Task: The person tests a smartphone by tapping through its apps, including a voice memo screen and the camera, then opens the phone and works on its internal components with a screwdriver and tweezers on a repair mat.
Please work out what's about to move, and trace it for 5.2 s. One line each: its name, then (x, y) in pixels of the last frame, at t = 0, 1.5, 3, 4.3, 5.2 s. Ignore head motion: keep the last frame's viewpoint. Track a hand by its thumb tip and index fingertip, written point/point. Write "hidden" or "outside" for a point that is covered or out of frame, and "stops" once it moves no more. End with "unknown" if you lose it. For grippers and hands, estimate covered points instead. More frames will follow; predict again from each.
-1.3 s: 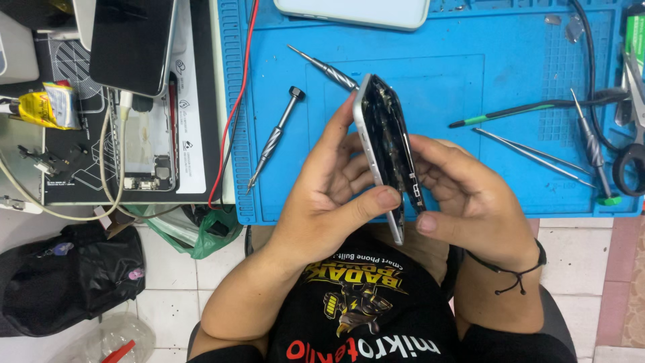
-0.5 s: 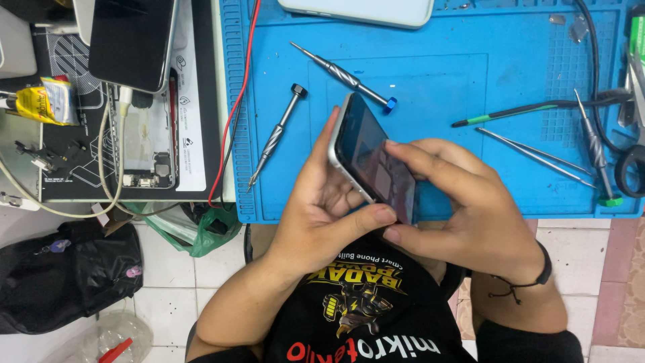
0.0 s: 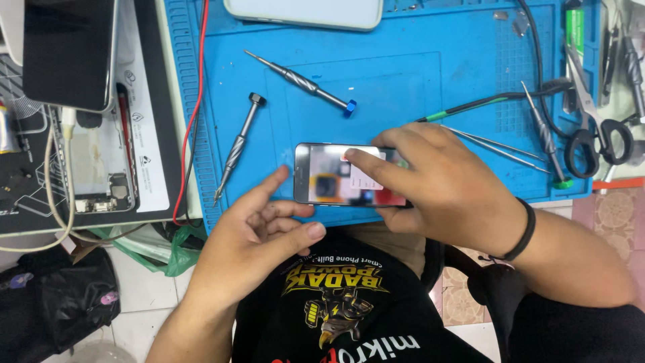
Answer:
silver smartphone with black front: (353, 175) (358, 166) (357, 162) (354, 149) (357, 150)
left hand: (308, 233)/(286, 172) (318, 206)/(309, 112) (322, 203)/(312, 104) (324, 194)/(307, 102) (325, 193)/(305, 102)
right hand: (389, 210)/(352, 157) (413, 190)/(419, 170) (386, 218)/(398, 169) (366, 207)/(399, 134) (371, 205)/(404, 137)

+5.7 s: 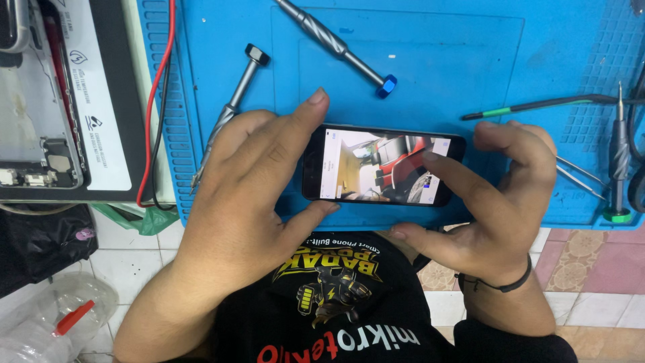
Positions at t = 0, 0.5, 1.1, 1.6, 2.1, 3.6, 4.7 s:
right hand: (385, 225)/(433, 160) (377, 229)/(433, 145) (384, 228)/(441, 157) (383, 247)/(414, 182) (383, 227)/(441, 155) (385, 239)/(425, 174) (384, 227)/(447, 156)

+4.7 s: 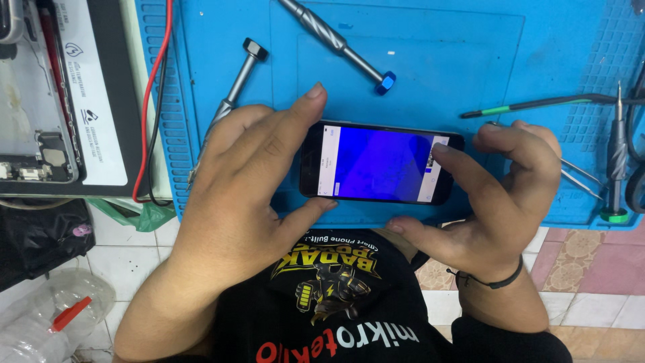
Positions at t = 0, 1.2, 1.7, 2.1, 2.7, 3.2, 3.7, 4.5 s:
left hand: (330, 202)/(319, 91) (331, 202)/(318, 91) (329, 201)/(318, 88) (329, 204)/(314, 92) (330, 204)/(319, 89) (329, 208)/(316, 93) (325, 210)/(315, 94) (320, 217)/(317, 100)
right hand: (380, 223)/(443, 153) (379, 223)/(441, 145) (419, 243)/(466, 185) (414, 223)/(457, 176) (408, 224)/(454, 179) (409, 229)/(458, 185) (399, 220)/(459, 157) (429, 217)/(429, 134)

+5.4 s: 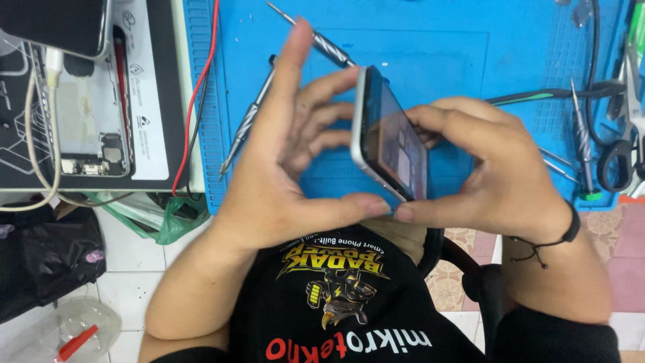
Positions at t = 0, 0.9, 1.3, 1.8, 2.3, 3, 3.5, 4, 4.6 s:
silver smartphone with black front: (390, 139) (346, 93) (363, 104) (371, 95) (376, 93) (381, 94) (464, 66) outside outside
left hand: (375, 212)/(303, 40) (274, 82)/(383, 97) (289, 79)/(400, 111) (298, 80)/(396, 96) (299, 81)/(405, 93) (301, 85)/(406, 93) (328, 68)/(468, 87) outside/(523, 4) outside
right hand: (398, 215)/(407, 119) (384, 159)/(393, 104) (399, 137)/(404, 118) (403, 139)/(414, 119) (404, 153)/(409, 112) (403, 153)/(409, 108) (504, 167)/(456, 112) (519, 150)/(451, 107) (502, 141)/(437, 101)

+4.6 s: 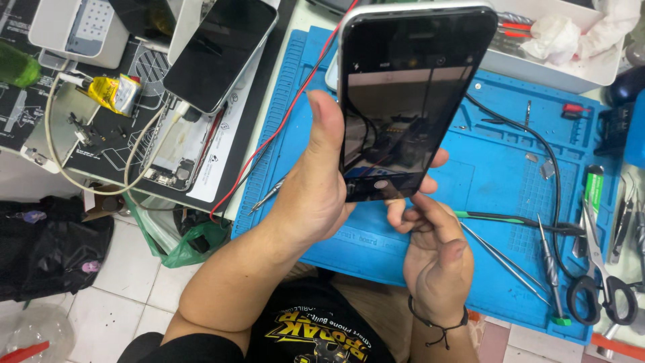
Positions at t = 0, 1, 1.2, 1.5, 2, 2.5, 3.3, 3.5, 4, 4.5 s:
silver smartphone with black front: (405, 103) (453, 106) (604, 142) (630, 177) outside outside outside outside outside outside
left hand: (308, 96)/(423, 105) (372, 79)/(472, 118) (506, 97)/(570, 170) (536, 125)/(613, 186) outside outside outside outside outside outside
right hand: (464, 244)/(421, 202) (457, 247)/(416, 213) (449, 247)/(421, 212) (439, 246)/(411, 221) (480, 271)/(387, 235) (482, 280)/(380, 262) (481, 271)/(382, 256) outside/(527, 362) outside outside

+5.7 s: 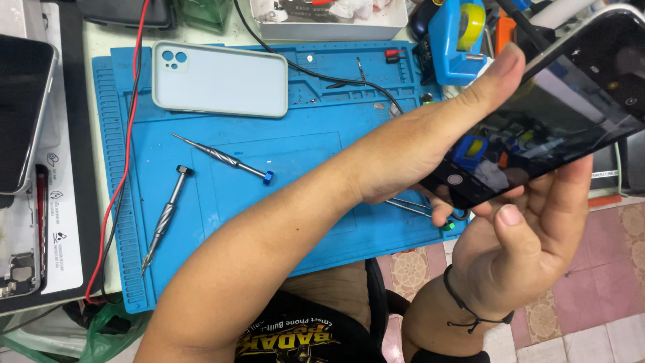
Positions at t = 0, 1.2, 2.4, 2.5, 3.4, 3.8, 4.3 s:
silver smartphone with black front: (534, 116) (532, 129) (521, 122) (520, 122) (501, 122) (380, 137) (278, 174)
left hand: (504, 49)/(523, 173) (513, 59)/(539, 127) (489, 73)/(531, 116) (488, 72)/(528, 121) (450, 81)/(474, 77) (319, 123)/(384, 131) (216, 171)/(298, 161)
right hand: (506, 213)/(573, 151) (501, 215)/(570, 165) (452, 185)/(556, 157) (450, 185)/(555, 156) (431, 194)/(527, 147) (351, 208)/(414, 144) (289, 237)/(318, 163)

